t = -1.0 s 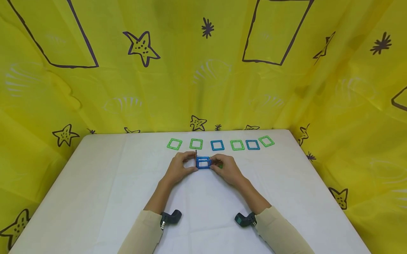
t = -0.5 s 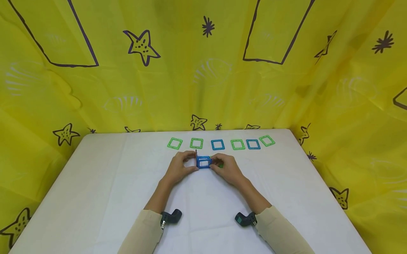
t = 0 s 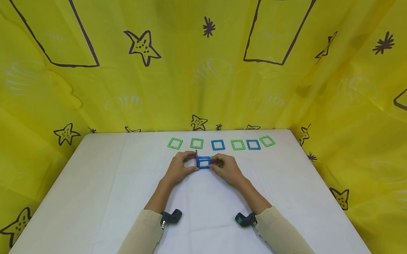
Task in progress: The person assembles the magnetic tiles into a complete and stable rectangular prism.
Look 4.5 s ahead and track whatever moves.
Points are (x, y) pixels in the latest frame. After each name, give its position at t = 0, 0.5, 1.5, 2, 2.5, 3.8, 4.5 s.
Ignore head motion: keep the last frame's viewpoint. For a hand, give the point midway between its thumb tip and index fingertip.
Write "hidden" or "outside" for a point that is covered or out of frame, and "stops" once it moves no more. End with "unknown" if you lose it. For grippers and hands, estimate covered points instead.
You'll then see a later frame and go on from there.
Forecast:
right hand: (212, 164) (213, 164) (214, 164) (217, 159) (220, 150) (221, 143) (221, 144)

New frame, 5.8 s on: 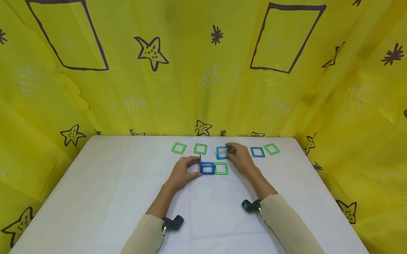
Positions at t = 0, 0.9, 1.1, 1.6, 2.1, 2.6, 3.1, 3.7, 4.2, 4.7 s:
blue square magnetic tile: (223, 152) (224, 155) (225, 155) (226, 160) (228, 162) (231, 163) (236, 162) (232, 163) (227, 166) (223, 167)
right hand: (229, 150) (232, 155) (233, 155) (234, 159) (236, 162) (238, 163) (244, 161) (240, 163) (236, 165) (233, 168)

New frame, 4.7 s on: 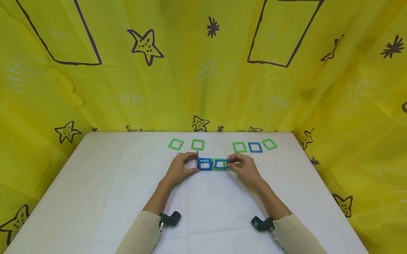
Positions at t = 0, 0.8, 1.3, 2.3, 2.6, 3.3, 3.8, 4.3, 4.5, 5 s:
blue and green magnetic tile structure: (207, 164) (207, 164) (207, 164) (208, 164) (208, 164) (209, 164) (209, 165) (208, 166) (207, 167) (204, 172)
blue square magnetic tile: (221, 164) (220, 165) (220, 165) (219, 166) (220, 166) (219, 166) (220, 168) (218, 172) (214, 176) (200, 182)
right hand: (230, 164) (228, 165) (226, 167) (225, 171) (225, 171) (226, 172) (224, 173) (220, 179) (216, 183) (206, 192)

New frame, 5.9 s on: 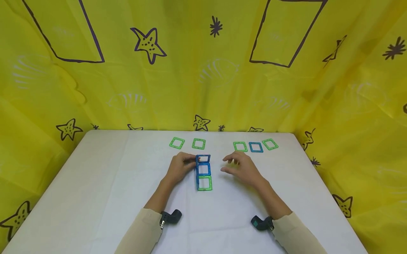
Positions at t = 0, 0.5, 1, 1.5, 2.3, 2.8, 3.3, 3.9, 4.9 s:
right hand: (226, 166) (246, 151) (265, 142) (275, 141) (277, 144) (278, 144) (281, 145) (279, 147) (268, 152)

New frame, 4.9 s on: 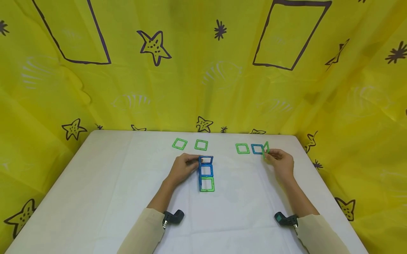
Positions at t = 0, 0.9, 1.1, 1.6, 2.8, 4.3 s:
green square magnetic tile: (266, 150) (247, 156) (244, 157) (237, 159) (223, 165) (214, 167)
right hand: (271, 154) (252, 160) (248, 162) (241, 165) (226, 172) (217, 174)

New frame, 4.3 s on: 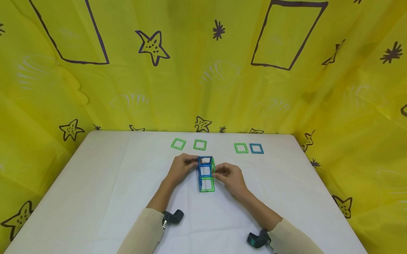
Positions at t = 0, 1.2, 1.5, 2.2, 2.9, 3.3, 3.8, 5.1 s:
right hand: (216, 174) (217, 174) (217, 173) (217, 173) (218, 172) (225, 166) (234, 161) (255, 149)

